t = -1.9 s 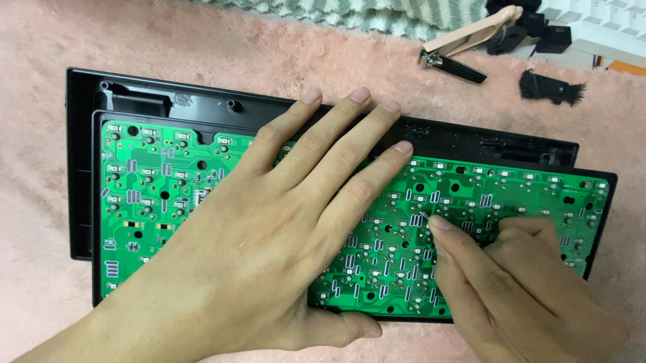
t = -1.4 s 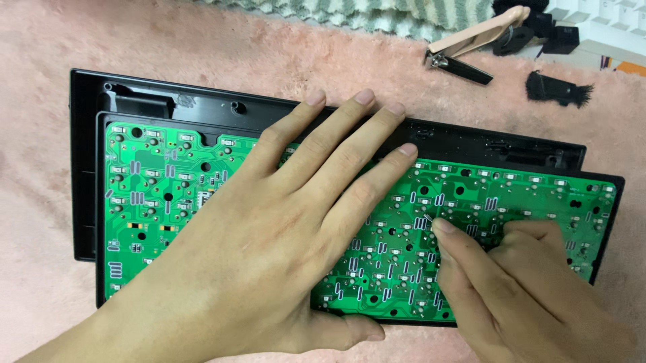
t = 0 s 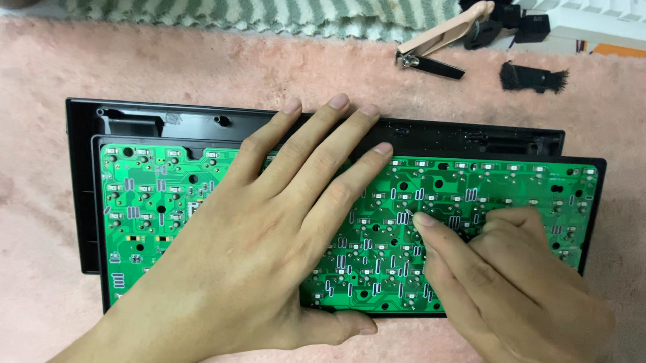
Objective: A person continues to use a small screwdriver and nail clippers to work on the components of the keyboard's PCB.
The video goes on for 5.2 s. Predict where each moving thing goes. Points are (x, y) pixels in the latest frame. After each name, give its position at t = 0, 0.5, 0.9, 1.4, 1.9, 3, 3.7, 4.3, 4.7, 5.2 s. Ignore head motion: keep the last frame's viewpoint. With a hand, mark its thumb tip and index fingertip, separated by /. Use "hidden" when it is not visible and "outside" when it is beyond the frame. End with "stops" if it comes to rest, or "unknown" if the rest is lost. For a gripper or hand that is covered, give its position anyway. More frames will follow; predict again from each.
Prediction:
small silver screwdriver: hidden hidden hidden hidden (527, 262) (520, 201) (505, 215) (500, 221) (490, 256) (526, 215)
right hand: (438, 235)/(417, 217) (453, 228)/(436, 205) (446, 226)/(425, 216) (455, 223)/(434, 228) (491, 236)/(470, 195) (441, 210)/(467, 191) (439, 209)/(460, 199) (437, 210)/(447, 201) (432, 220)/(423, 222) (451, 203)/(469, 200)

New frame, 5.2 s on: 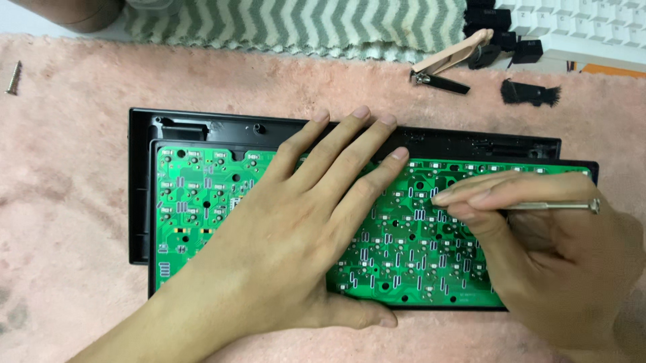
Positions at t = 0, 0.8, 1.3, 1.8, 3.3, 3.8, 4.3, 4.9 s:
small silver screwdriver: (525, 206) (521, 193) stops
right hand: (460, 199)/(476, 195) (461, 198)/(489, 188) (457, 200)/(483, 191) (452, 201)/(469, 194) (455, 199)/(474, 197) (458, 203)/(482, 191) stops

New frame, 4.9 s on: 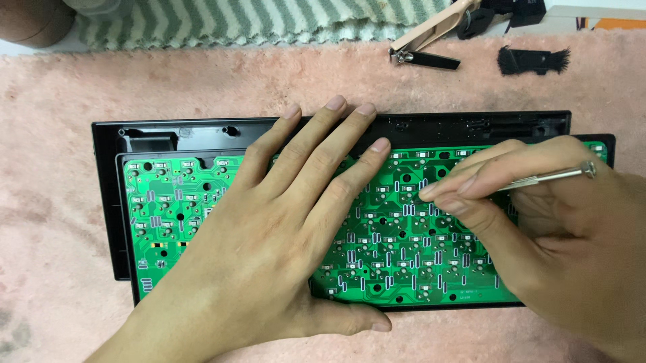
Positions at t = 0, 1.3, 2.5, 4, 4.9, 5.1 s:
small silver screwdriver: (515, 185) (511, 181) (520, 184) outside (553, 212) (566, 219)
small black brush: (533, 61) (533, 61) (533, 61) (533, 61) (480, 192) (496, 185)
left hand: (399, 334)/(386, 142) (397, 335)/(385, 141) (391, 332)/(385, 143) (373, 333)/(383, 173) (346, 362)/(357, 236) outside/(356, 236)
right hand: (444, 194)/(474, 184) (448, 193)/(471, 184) (455, 192)/(472, 182) outside (555, 190)/(480, 180) (524, 195)/(478, 182)

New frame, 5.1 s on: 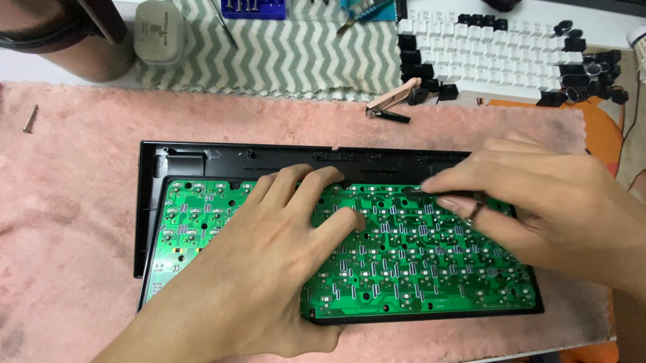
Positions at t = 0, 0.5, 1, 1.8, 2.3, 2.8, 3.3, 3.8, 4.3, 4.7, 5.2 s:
small silver screwdriver: (474, 210) (435, 220) (460, 188) (491, 148) (490, 195) (458, 188) (478, 208) (463, 213) (452, 228) (400, 213) (397, 212)
small black brush: (436, 192) (403, 209) (385, 234) (441, 126) (435, 125) stops
left hand: (348, 336)/(352, 226) (347, 327)/(339, 228) (369, 327)/(339, 224) (376, 307)/(390, 207) (370, 302)/(390, 206) (357, 302)/(378, 209) (357, 299)/(376, 205) (369, 297)/(378, 204) (361, 302)/(368, 207) stops
right hand: (452, 198)/(426, 190) (427, 200)/(402, 214) (426, 196)/(389, 224) (454, 128)/(456, 88) (546, 162)/(465, 196) (461, 195)/(427, 160) (443, 199)/(434, 187) (433, 208)/(426, 200) (428, 207)/(411, 208) (428, 208)/(407, 215) (430, 203)/(408, 210)

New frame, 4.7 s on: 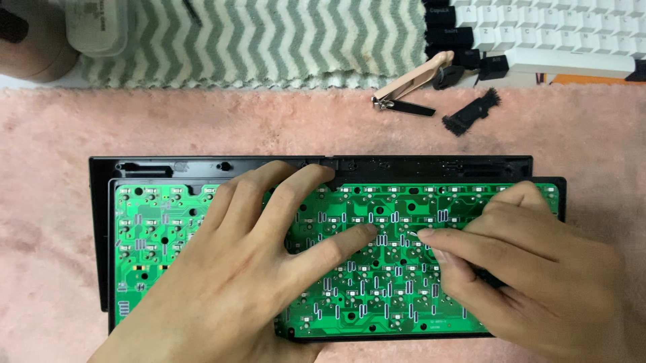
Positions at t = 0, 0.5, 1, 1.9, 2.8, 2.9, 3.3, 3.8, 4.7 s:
green keyboard PCB in black frame: (338, 258) (338, 258) (338, 258) (338, 258) (338, 258) (338, 258) (338, 258) (338, 258) (309, 250)
small silver screwdriver: (414, 234) (409, 235) (409, 233) (520, 249) (568, 111) (599, 24) (567, 69) (525, 129) (430, 233)
pink and silver nail clippers: (409, 88) (409, 88) (409, 88) (409, 88) (409, 88) (409, 88) (411, 92) (467, 137) (400, 218)
left hand: (359, 345)/(367, 235) (355, 348)/(365, 236) (362, 353)/(364, 238) (327, 357)/(355, 236) outside/(368, 249) outside/(372, 255) outside/(363, 259) (353, 354)/(363, 236) (311, 352)/(314, 225)
right hand: (453, 230)/(424, 239) (457, 225)/(424, 235) (447, 226)/(418, 234) (466, 236)/(458, 224) (582, 82)/(526, 88) (560, 76)/(504, 65) (420, 123)/(414, 64) (480, 147)/(446, 105) (402, 226)/(384, 198)

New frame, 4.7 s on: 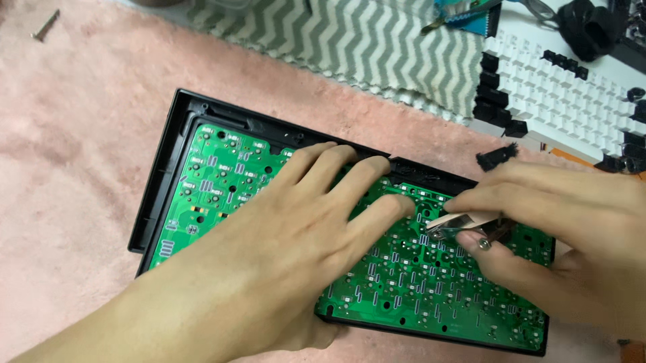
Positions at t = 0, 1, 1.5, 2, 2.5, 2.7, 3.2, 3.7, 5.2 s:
green keyboard PCB in black frame: (355, 242) (364, 254) (372, 268) (364, 273) stops
small silver screwdriver: (491, 239) (548, 332) (542, 347) (538, 356) (535, 359) hidden hidden hidden hidden
pink and silver nail clippers: (464, 223) (505, 266) (508, 275) (510, 279) (506, 279) (508, 282) (507, 280) (505, 281) (495, 283)
left hand: (343, 340)/(400, 211) (422, 233)/(407, 251) (443, 268)/(416, 269) (447, 269)/(424, 268) (455, 271)/(427, 275) (458, 272)/(429, 279) (466, 280)/(433, 281) (479, 283)/(436, 283) (470, 284)/(423, 295)
right hand: (464, 230)/(451, 204) (499, 306)/(501, 244) (504, 296)/(512, 251) (527, 318)/(514, 253) (501, 305)/(508, 254) (496, 304)/(515, 258) (488, 298)/(516, 254) (488, 301)/(527, 250) (477, 303)/(516, 252)

